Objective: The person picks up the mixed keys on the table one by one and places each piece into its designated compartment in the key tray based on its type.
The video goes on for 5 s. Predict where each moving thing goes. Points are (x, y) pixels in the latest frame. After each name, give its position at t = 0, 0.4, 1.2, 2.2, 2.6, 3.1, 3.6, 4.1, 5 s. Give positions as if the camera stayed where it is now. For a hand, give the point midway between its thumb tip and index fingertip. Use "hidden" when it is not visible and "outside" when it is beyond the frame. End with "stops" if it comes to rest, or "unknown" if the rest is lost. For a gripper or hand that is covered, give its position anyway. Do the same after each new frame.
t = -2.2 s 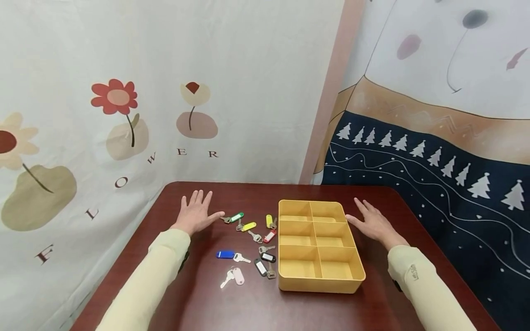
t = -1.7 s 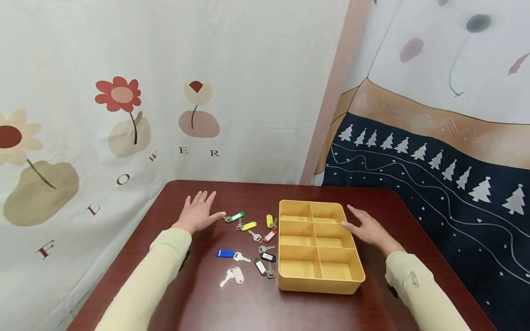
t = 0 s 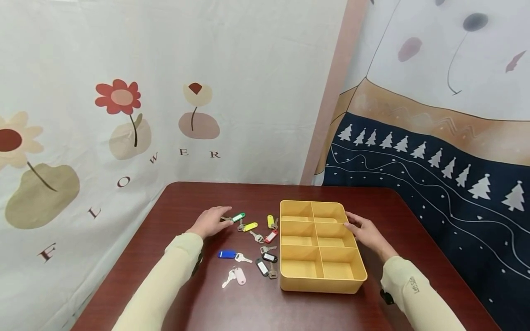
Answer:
key with green tag: (238, 217) (238, 217) (238, 217) (234, 215) (234, 215) (240, 210) (251, 204) (267, 200) (294, 207)
left hand: (224, 216) (224, 218) (225, 220) (225, 218) (226, 210) (231, 202) (243, 196) (261, 192) (290, 198)

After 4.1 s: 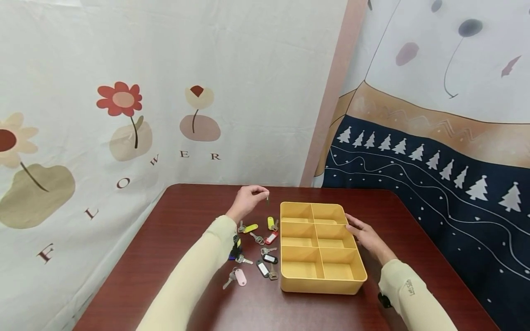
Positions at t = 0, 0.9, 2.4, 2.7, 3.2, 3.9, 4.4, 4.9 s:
key with green tag: (267, 201) (294, 208) (293, 221) stops
left hand: (261, 194) (290, 199) (270, 196) (262, 198) (246, 204) (232, 217) (234, 227) (237, 231)

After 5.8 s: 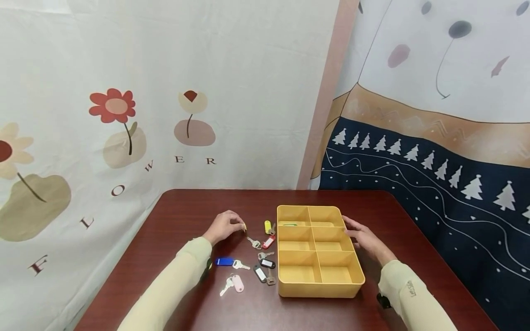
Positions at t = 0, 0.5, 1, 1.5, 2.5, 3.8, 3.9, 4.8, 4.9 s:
key with yellow tag: (244, 228) (250, 219) (257, 208) (274, 203) (307, 200) hidden hidden hidden hidden
left hand: (236, 227) (241, 215) (249, 202) (266, 195) (302, 193) (319, 202) (317, 200) (284, 189) (281, 190)

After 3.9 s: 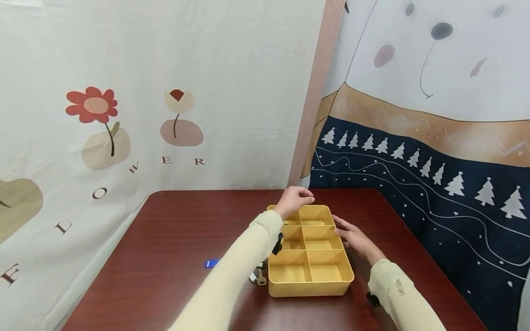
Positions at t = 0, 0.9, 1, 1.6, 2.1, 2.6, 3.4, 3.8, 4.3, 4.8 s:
key with yellow tag: (259, 227) (259, 227) (259, 227) (259, 227) (259, 227) (259, 227) (259, 227) (259, 225) (251, 223) (253, 212)
left hand: (307, 199) (274, 189) (271, 190) (251, 208) (248, 224) (249, 232) (250, 233) (250, 231) (247, 217) (246, 203)

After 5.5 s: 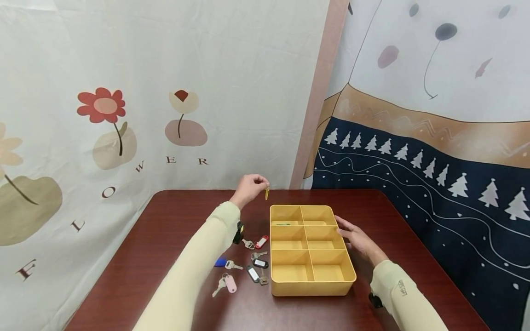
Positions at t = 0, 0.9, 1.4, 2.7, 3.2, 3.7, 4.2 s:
key with yellow tag: (267, 193) (300, 196) (315, 201) (313, 223) stops
left hand: (262, 185) (296, 188) (311, 197) (284, 192) (268, 193) (256, 204) (251, 219)

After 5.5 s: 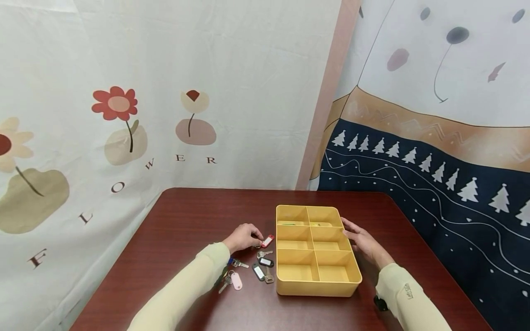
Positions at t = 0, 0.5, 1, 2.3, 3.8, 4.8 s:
key with red tag: (267, 241) (267, 241) (265, 236) (287, 227) (296, 246) (296, 246)
left hand: (255, 244) (255, 244) (255, 235) (281, 217) (279, 224) (234, 245)

